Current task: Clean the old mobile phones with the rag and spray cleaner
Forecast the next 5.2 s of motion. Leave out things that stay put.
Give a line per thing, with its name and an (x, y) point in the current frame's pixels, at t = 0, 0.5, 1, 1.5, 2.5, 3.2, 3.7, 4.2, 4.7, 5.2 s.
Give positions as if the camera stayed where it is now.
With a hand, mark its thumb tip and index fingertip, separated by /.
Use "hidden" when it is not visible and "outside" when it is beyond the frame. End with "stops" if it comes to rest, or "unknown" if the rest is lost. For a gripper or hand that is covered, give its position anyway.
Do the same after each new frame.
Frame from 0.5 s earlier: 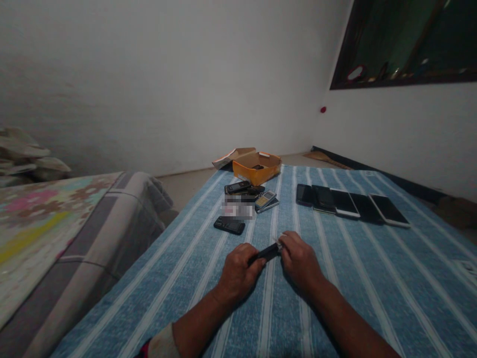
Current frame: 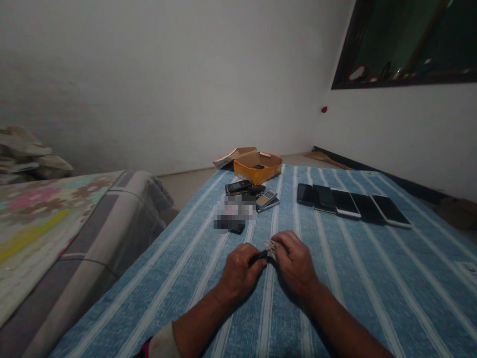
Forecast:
small whitish rag: (271, 250) (261, 254) (263, 255) (278, 249) (280, 246) (272, 254) (271, 253) (273, 252) (284, 243) (280, 244)
right hand: (278, 244)/(270, 247) (276, 274)/(258, 259) (273, 262)/(265, 263) (285, 248)/(279, 252) (285, 246)/(279, 249) (279, 250)/(272, 254) (278, 252)/(272, 255) (280, 248)/(274, 253) (289, 240)/(283, 245) (283, 244)/(278, 248)

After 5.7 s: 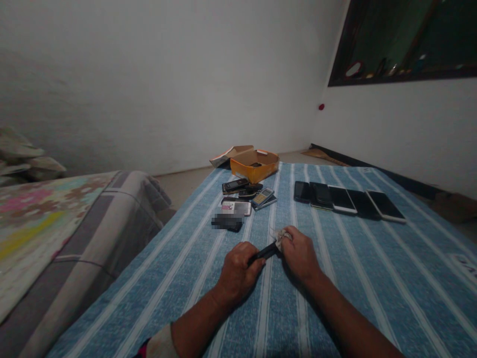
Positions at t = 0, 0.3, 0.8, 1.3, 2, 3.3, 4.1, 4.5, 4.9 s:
small whitish rag: (281, 239) (266, 247) (275, 241) (274, 242) (268, 247) (268, 247) (265, 250) stops
right hand: (284, 238)/(278, 243) (272, 249)/(267, 251) (280, 242)/(275, 246) (279, 242)/(274, 245) (274, 250)/(270, 251) (275, 248)/(270, 250) (271, 250)/(265, 253) stops

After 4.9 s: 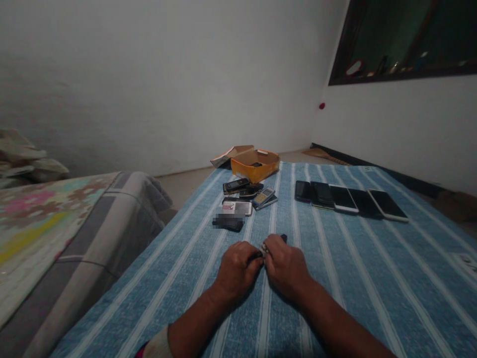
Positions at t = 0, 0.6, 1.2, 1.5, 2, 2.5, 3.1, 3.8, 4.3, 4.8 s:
small whitish rag: (265, 250) (283, 239) (273, 244) (266, 246) (262, 249) (283, 237) (276, 236) (270, 242) (272, 244) (267, 249)
right hand: (273, 250)/(267, 252) (284, 234)/(279, 239) (277, 246)/(274, 247) (272, 248)/(267, 249) (268, 252)/(264, 253) (287, 231)/(281, 238) (281, 236)/(277, 239) (276, 246)/(272, 245) (277, 245)/(273, 244) (272, 247)/(269, 246)

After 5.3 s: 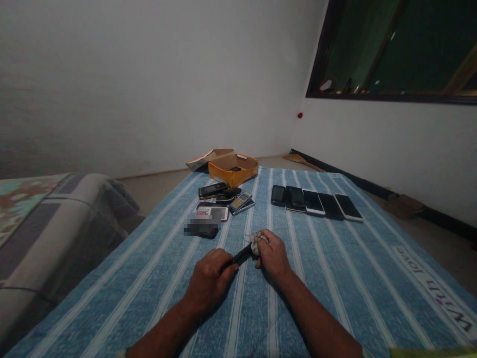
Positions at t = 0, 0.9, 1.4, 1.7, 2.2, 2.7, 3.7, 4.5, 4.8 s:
black keypad mobile phone: (238, 259) (237, 258) (236, 260) (243, 251) (249, 249) (251, 243) (249, 246) (247, 245) (244, 246)
left hand: (233, 263)/(232, 268) (232, 263)/(231, 269) (231, 267)/(228, 272) (242, 256)/(240, 259) (244, 255)/(245, 258) (246, 247)/(247, 256) (246, 249)/(251, 254) (245, 248)/(250, 248) (243, 246)/(246, 251)
right hand: (259, 238)/(253, 243) (257, 240)/(251, 244) (254, 243)/(249, 246) (254, 243)/(248, 246) (256, 235)/(254, 243) (258, 231)/(255, 236) (263, 240)/(253, 234) (262, 232)/(256, 230) (256, 239)/(247, 236)

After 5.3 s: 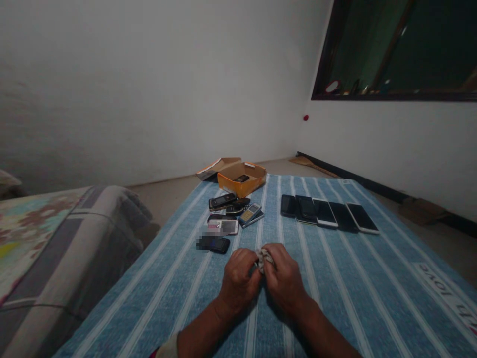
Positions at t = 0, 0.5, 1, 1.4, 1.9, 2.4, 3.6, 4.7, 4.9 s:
black keypad mobile phone: (258, 263) (261, 261) (263, 259) (255, 260) (259, 261) (256, 261) (263, 261) (246, 272) (247, 274)
small whitish rag: (263, 259) (275, 252) (278, 250) (261, 249) (262, 254) (260, 254) (273, 258) (266, 262) (269, 259)
left hand: (258, 264)/(261, 267) (261, 263)/(264, 264) (265, 262)/(264, 264) (257, 260)/(258, 267) (260, 259)/(261, 266) (259, 260)/(258, 271) (262, 262)/(263, 267) (236, 284)/(235, 290) (235, 287)/(236, 293)
right hand: (270, 259)/(260, 255) (283, 246)/(277, 237) (289, 245)/(277, 234) (261, 263)/(251, 251) (267, 254)/(256, 254) (263, 259)/(253, 257) (273, 245)/(269, 249) (269, 257)/(261, 260) (275, 252)/(266, 249)

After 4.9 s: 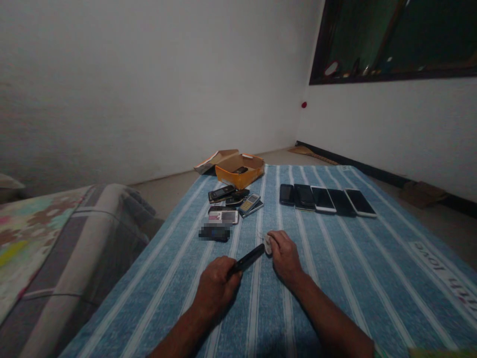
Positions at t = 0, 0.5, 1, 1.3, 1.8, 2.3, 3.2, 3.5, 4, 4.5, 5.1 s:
black keypad mobile phone: (247, 260) (242, 265) (245, 263) (245, 263) (244, 265) (250, 263) (241, 259) (223, 248) (215, 240) (213, 238) (208, 236)
small whitish rag: (268, 245) (247, 253) (253, 249) (255, 248) (249, 252) (269, 246) (267, 247) (266, 247) (266, 246) stops
left hand: (236, 271)/(237, 277) (241, 273)/(239, 276) (241, 269)/(238, 279) (242, 270)/(238, 281) (241, 271)/(238, 281) (244, 275)/(241, 279) (229, 275)/(235, 263) (208, 261)/(216, 247) (203, 246)/(211, 236) (201, 244)/(206, 240) (263, 223)/(266, 214)
right hand: (273, 239)/(264, 236) (251, 266)/(240, 265) (257, 262)/(244, 258) (259, 257)/(248, 258) (252, 262)/(244, 263) (278, 245)/(266, 240) (275, 248)/(265, 244) stops

